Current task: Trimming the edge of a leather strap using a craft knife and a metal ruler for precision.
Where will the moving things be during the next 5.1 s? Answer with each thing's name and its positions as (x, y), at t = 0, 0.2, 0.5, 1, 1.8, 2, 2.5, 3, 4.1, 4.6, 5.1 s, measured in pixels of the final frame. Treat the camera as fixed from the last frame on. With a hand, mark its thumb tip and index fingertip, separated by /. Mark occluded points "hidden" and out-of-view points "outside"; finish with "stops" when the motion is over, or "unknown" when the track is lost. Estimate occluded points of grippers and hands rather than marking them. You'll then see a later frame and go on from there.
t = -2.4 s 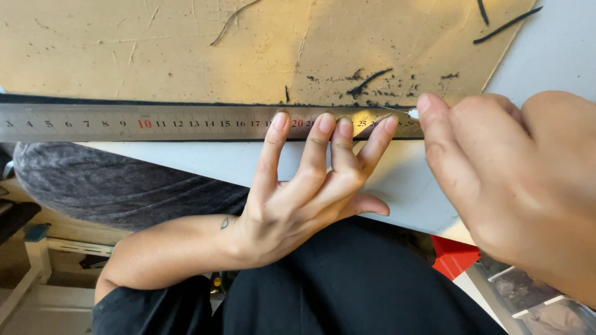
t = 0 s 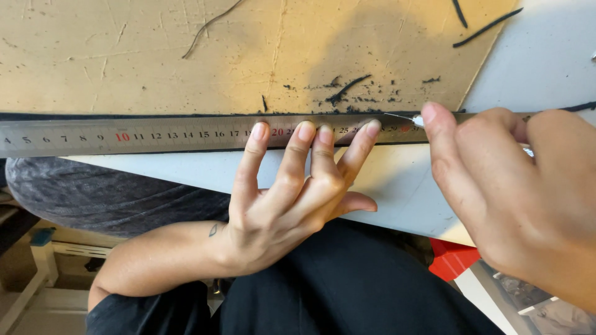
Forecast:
craft knife with silver handle: hidden hidden hidden (476, 92) (496, 138) (496, 130) (492, 137) (470, 140) (455, 133) (438, 144) (448, 136)
metal ruler: (270, 132) (270, 132) (270, 132) (270, 132) (245, 149) (243, 147) (244, 147) (215, 150) (217, 153) stops
left hand: (389, 206)/(372, 131) (390, 205)/(375, 130) (391, 201)/(373, 125) (357, 145)/(352, 141) (335, 150)/(341, 146) (315, 158)/(326, 150) (337, 160)/(348, 141) (310, 163)/(320, 142) (340, 202)/(351, 180) (309, 187)/(328, 150) (330, 163)/(341, 151)

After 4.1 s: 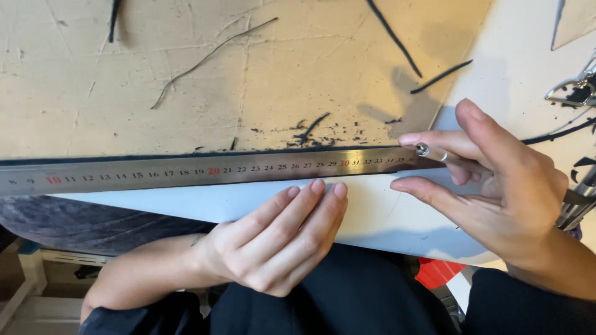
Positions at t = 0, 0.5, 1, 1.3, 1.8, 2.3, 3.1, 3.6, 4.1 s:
craft knife with silver handle: (440, 155) (425, 165) (434, 158) (434, 168) (433, 165) (433, 165) (430, 169) (397, 153) hidden
metal ruler: (214, 171) (216, 168) (218, 169) (221, 170) (222, 168) (220, 168) (219, 167) (223, 162) (223, 162)
left hand: (331, 222)/(342, 200) (301, 210)/(320, 172) (322, 186)/(332, 173) (330, 187)/(339, 179) (329, 188)/(344, 172) (323, 182)/(333, 173) (288, 206)/(305, 173) (354, 223)/(349, 164) (353, 218)/(354, 160)
right hand: (393, 185)/(471, 99) (385, 173)/(473, 109) (387, 180)/(497, 102) (391, 177)/(514, 125) (396, 170)/(509, 110) (394, 168)/(513, 106) (397, 170)/(518, 113) (423, 169)/(392, 128) unknown

